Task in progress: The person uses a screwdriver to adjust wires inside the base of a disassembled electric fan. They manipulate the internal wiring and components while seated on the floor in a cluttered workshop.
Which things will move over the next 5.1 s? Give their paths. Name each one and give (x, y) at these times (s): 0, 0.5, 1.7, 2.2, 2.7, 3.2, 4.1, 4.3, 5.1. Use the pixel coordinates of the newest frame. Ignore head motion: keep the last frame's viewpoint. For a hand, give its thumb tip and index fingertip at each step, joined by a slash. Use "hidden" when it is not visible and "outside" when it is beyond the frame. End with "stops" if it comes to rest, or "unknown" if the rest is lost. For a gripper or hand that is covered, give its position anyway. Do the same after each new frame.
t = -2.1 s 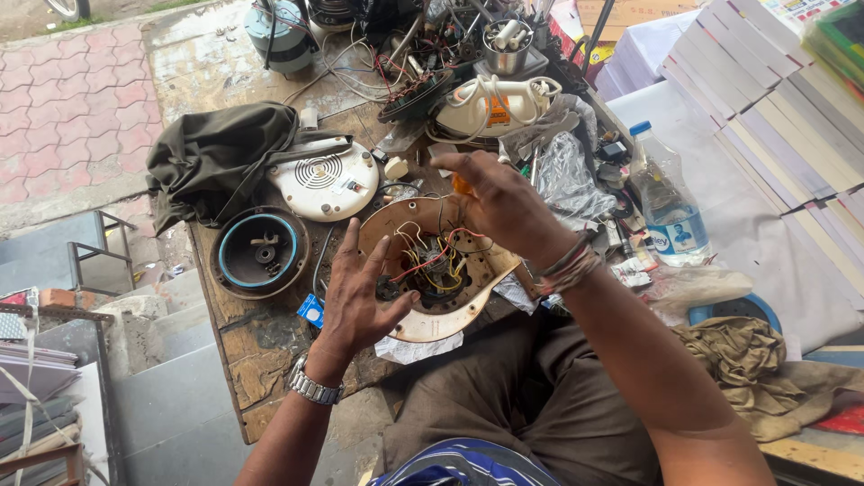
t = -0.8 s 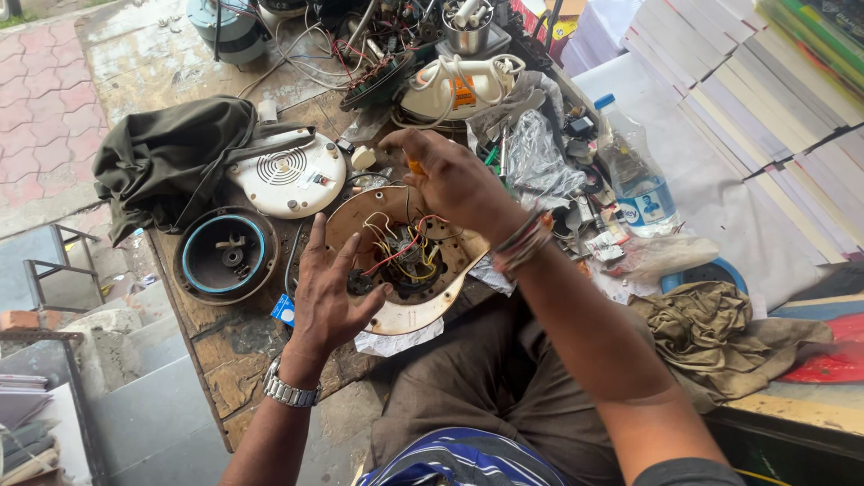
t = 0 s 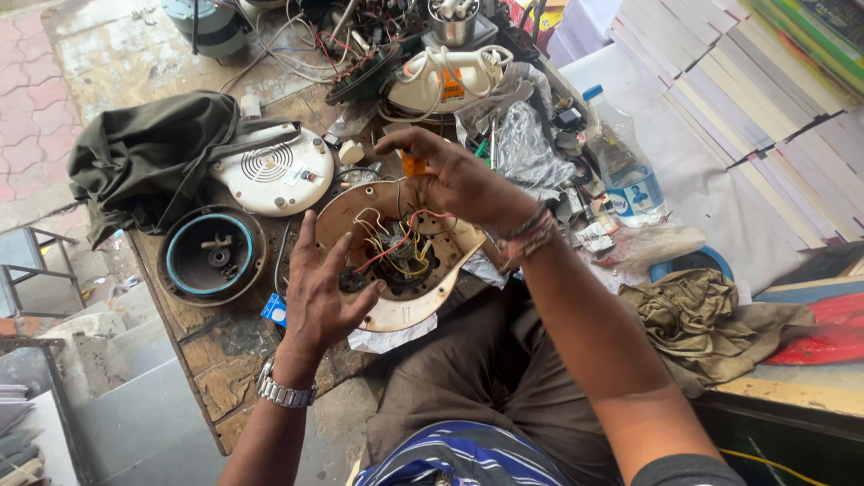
orange-handled screwdriver: (412, 165) (427, 141) (486, 224) (480, 225) (466, 228) (474, 216) (476, 216) (471, 216) (467, 219)
left hand: (378, 286)/(346, 235) (382, 287)/(350, 236) (388, 299)/(359, 267) (388, 300)/(360, 269) (386, 294)/(356, 260) (375, 276)/(352, 235) stops
right hand: (407, 191)/(378, 154) (421, 146)/(420, 102) (480, 236)/(484, 190) (477, 235)/(476, 192) (456, 242)/(447, 194) (461, 233)/(450, 189) (464, 232)/(465, 179) (457, 237)/(457, 185) (456, 235)/(456, 185)

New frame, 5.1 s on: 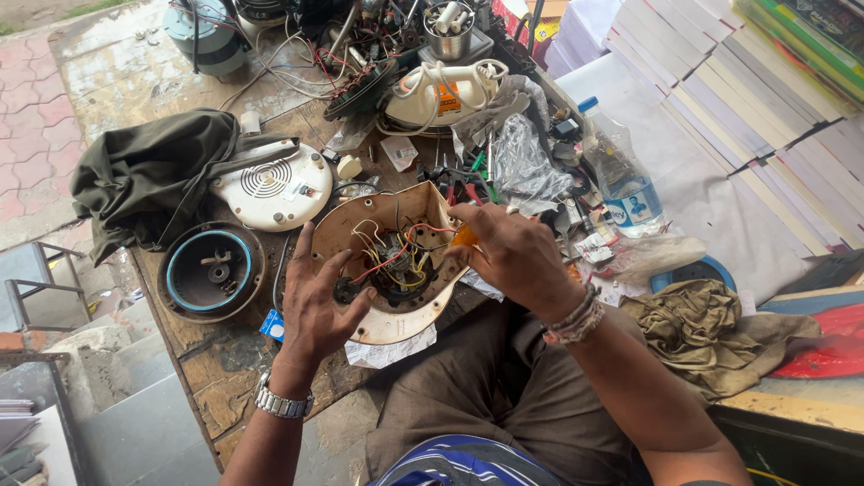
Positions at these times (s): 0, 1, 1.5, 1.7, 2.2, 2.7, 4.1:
cream plastic motor housing with wires: (393, 261) (394, 263) (423, 270) (423, 269) (430, 264) (427, 265) (423, 268)
orange-handled screwdriver: (464, 236) (514, 234) (498, 205) (486, 204) (481, 198) (481, 198) (460, 182)
left hand: (370, 293)/(350, 252) (385, 342)/(358, 265) (487, 372)/(448, 309) (448, 334)/(381, 289) (406, 271)/(358, 212) (412, 274)/(367, 214) (412, 274)/(374, 218)
right hand: (454, 252)/(454, 203) (511, 246)/(526, 199) (493, 216)/(505, 170) (481, 214)/(490, 169) (469, 208)/(472, 160) (470, 209)/(470, 162) (446, 202)/(439, 152)

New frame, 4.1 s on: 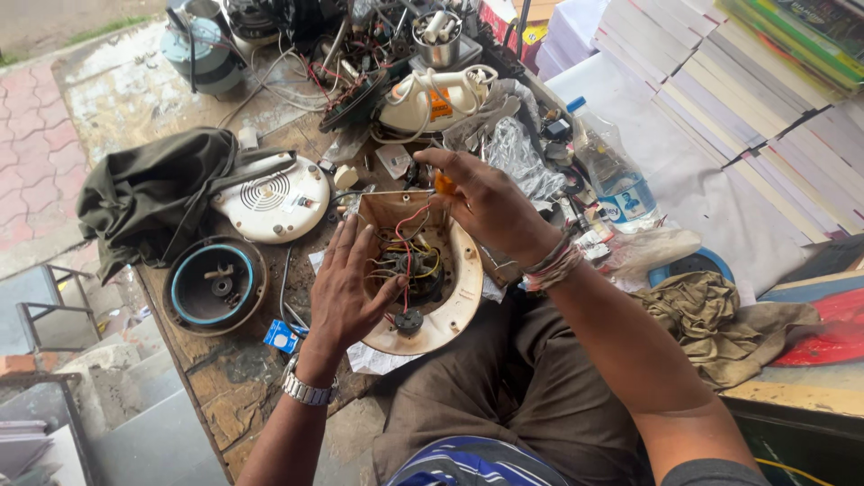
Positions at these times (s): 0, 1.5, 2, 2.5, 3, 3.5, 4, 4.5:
right hand: (432, 205)/(422, 157) (431, 209)/(432, 156) (435, 201)/(421, 158) (433, 200)/(433, 147) (430, 206)/(416, 163) (439, 201)/(417, 165) (447, 195)/(422, 165) (449, 190)/(432, 152)

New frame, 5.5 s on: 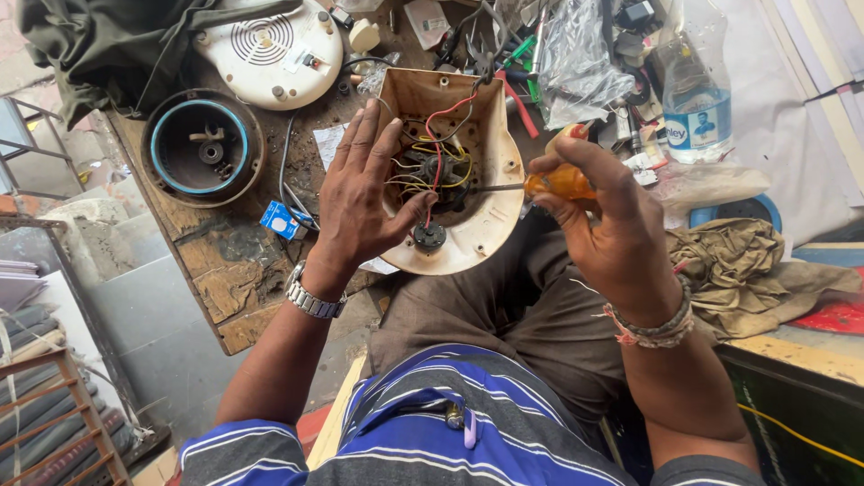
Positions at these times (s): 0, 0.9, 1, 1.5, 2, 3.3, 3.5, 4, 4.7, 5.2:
orange-handled screwdriver: (545, 185) (534, 180) (530, 178) (536, 171) (534, 172) (526, 165) (528, 171) (527, 159) (520, 163) (517, 165)
right hand: (539, 198)/(565, 143) (515, 196)/(539, 138) (507, 195)/(537, 136) (508, 188)/(546, 123) (505, 191)/(542, 125) (499, 188)/(510, 112) (511, 190)/(514, 136) (504, 187)/(517, 116) (491, 187)/(499, 115) (497, 182)/(507, 118)

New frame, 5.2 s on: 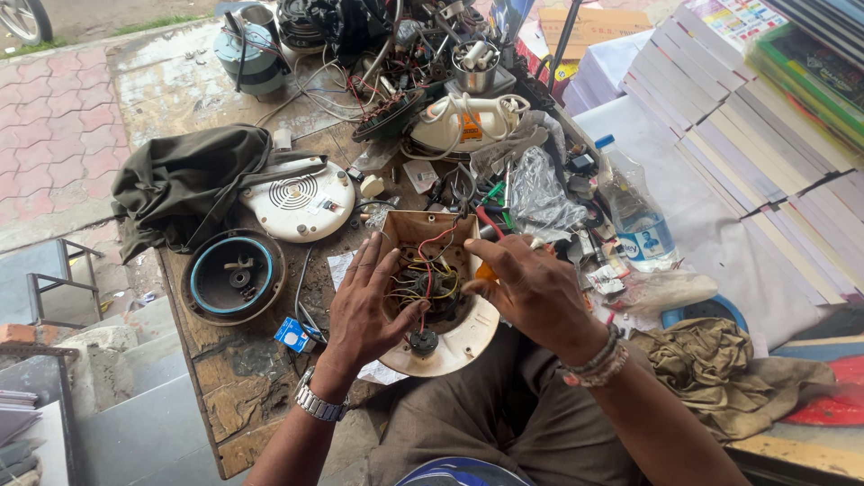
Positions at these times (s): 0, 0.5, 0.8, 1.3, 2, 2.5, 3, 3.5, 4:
right hand: (474, 285)/(475, 239) (470, 286)/(462, 245) (472, 289)/(466, 252) (466, 292)/(466, 243) (471, 288)/(468, 235) (469, 288)/(461, 252) (464, 297)/(452, 242) (470, 293)/(467, 248) (474, 290)/(465, 251)

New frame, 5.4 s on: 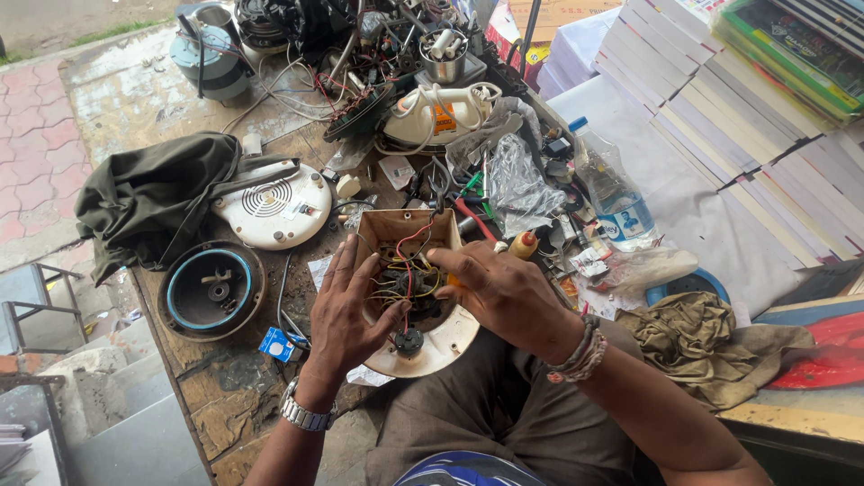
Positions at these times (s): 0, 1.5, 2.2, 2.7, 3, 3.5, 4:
orange-handled screwdriver: (454, 279) (456, 274) (452, 280) (439, 283) (451, 289) (456, 283) (480, 281)
left hand: (405, 303)/(373, 255) (404, 304)/(376, 256) (405, 304)/(375, 256) (408, 301)/(376, 253) (407, 301)/(376, 252) (407, 300)/(367, 248) (348, 330)/(334, 304)
right hand: (445, 298)/(434, 252) (457, 289)/(429, 264) (454, 293)/(423, 268) (437, 294)/(415, 267) (453, 297)/(427, 272) (455, 293)/(446, 261) (469, 295)/(472, 259)

